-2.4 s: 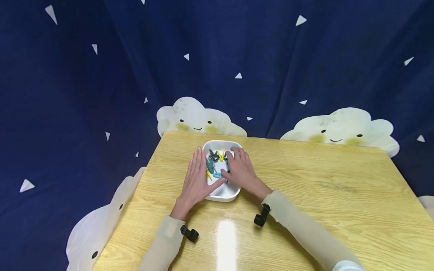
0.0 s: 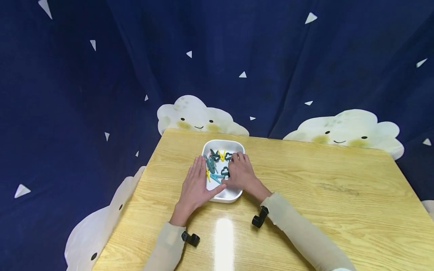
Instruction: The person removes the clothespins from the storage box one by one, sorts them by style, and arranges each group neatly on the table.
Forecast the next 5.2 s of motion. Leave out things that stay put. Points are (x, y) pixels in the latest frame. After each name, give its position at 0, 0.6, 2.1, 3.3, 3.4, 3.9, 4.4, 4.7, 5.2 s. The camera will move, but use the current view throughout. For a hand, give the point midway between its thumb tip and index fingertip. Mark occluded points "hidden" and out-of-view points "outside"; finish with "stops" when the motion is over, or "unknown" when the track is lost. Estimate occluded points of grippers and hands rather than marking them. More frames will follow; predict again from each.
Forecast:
dark green plant clip: (225, 173) (226, 169) (253, 153) (261, 157) stops
right hand: (229, 176) (229, 172) (254, 156) (262, 160) (262, 159) (262, 158) (260, 156) (255, 152) (239, 151)

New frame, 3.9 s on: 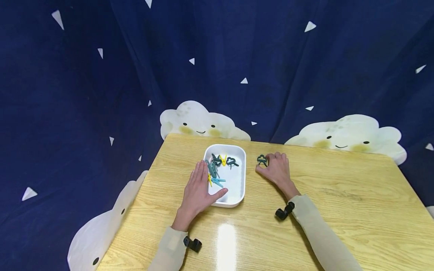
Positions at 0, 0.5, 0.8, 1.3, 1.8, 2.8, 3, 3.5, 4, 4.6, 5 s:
right hand: (264, 162) (262, 160) (257, 156) (241, 156) (227, 159) (221, 163) (220, 161) (221, 162) (219, 162) (221, 167) (222, 167)

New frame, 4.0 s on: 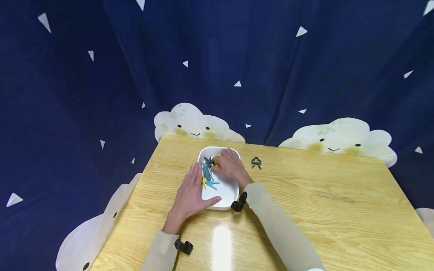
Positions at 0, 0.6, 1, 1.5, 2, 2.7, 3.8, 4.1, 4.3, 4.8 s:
dark green plant clip: (210, 163) (210, 164) (211, 165) (213, 167) (214, 168) (212, 164) (249, 157) (257, 158) (262, 159) (267, 162)
right hand: (214, 164) (215, 169) (216, 169) (215, 167) (216, 171) (215, 165) (251, 157) (260, 158) (264, 160) (269, 164)

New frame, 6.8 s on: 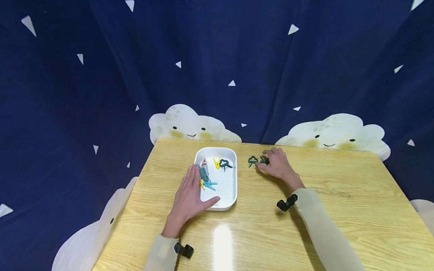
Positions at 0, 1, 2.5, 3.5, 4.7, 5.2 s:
dark green plant clip: (224, 164) (224, 164) (219, 170) (216, 170) (217, 162) (227, 156)
right hand: (262, 159) (225, 157) (222, 175) (220, 174) (219, 165) (229, 159)

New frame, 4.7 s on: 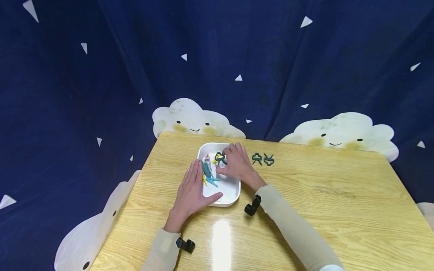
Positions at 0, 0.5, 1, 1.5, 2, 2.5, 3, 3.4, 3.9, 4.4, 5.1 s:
dark green plant clip: (220, 158) (231, 153) (237, 150) (256, 150) (270, 152) (280, 155) (281, 160) stops
right hand: (223, 161) (233, 156) (240, 152) (259, 153) (273, 155) (282, 159) (284, 162) (284, 162) (282, 160) (271, 160) (237, 156)

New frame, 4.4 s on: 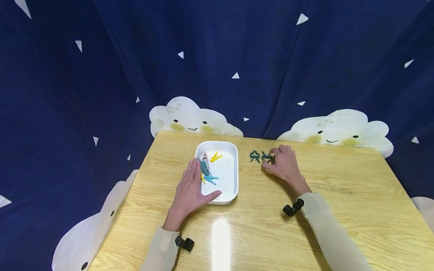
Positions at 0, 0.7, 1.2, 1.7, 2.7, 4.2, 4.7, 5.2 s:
right hand: (269, 157) (235, 154) (217, 165) (212, 174) (220, 173) (216, 177) (209, 171) (207, 171)

